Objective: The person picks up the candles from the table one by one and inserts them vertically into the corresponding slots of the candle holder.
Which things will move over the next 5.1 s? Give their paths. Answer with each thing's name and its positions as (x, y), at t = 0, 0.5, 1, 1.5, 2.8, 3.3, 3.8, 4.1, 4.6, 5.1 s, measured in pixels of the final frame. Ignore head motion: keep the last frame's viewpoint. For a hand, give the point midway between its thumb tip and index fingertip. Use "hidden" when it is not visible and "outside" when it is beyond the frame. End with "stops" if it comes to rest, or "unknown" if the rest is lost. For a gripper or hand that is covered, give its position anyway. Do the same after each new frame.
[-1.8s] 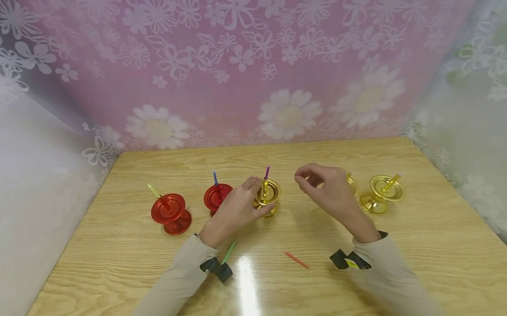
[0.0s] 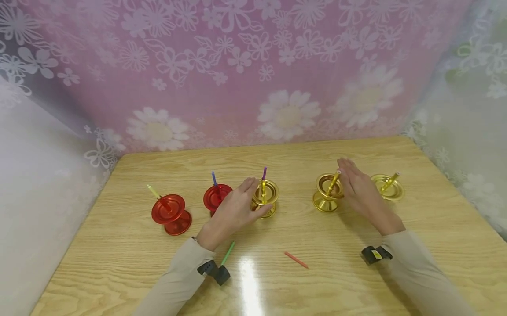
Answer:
green candle: (228, 253) (228, 253) (228, 253) (228, 253) hidden (231, 243) (245, 241) (265, 237) (294, 217) (311, 203)
left hand: (272, 193) (271, 194) (271, 193) (262, 199) (234, 246) (231, 247) (245, 245) (269, 238) (300, 220) (315, 205)
right hand: (344, 165) (338, 173) (332, 183) (332, 183) unknown

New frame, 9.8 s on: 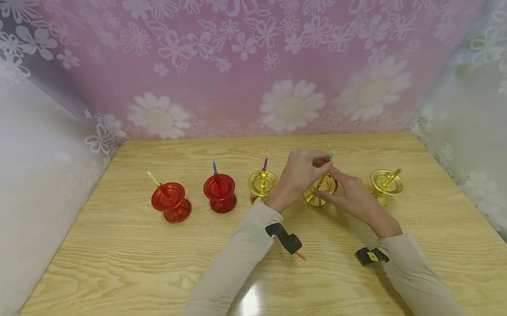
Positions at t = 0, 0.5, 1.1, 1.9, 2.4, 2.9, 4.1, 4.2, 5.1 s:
red candle: (300, 255) (300, 255) (300, 255) (300, 255) (300, 255) (300, 255) (305, 252) (306, 251) (374, 204)
left hand: (338, 162) (338, 165) (336, 169) (316, 228) (306, 242) (301, 253) (305, 251) (308, 249) (381, 201)
right hand: (324, 177) (323, 178) (324, 179) (347, 188) (373, 197) (400, 190) (393, 180) (392, 180) (389, 181)

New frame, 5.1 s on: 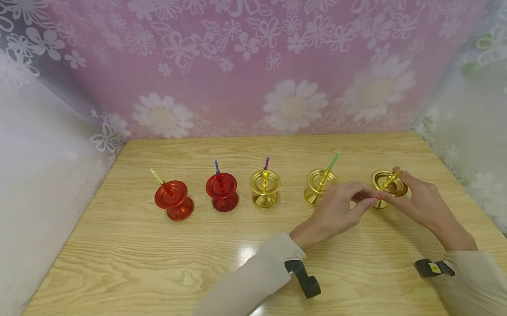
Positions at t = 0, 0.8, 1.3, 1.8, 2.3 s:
red candle: (375, 203) (396, 169) (405, 153) stops
left hand: (383, 201) (405, 171) (412, 156) stops

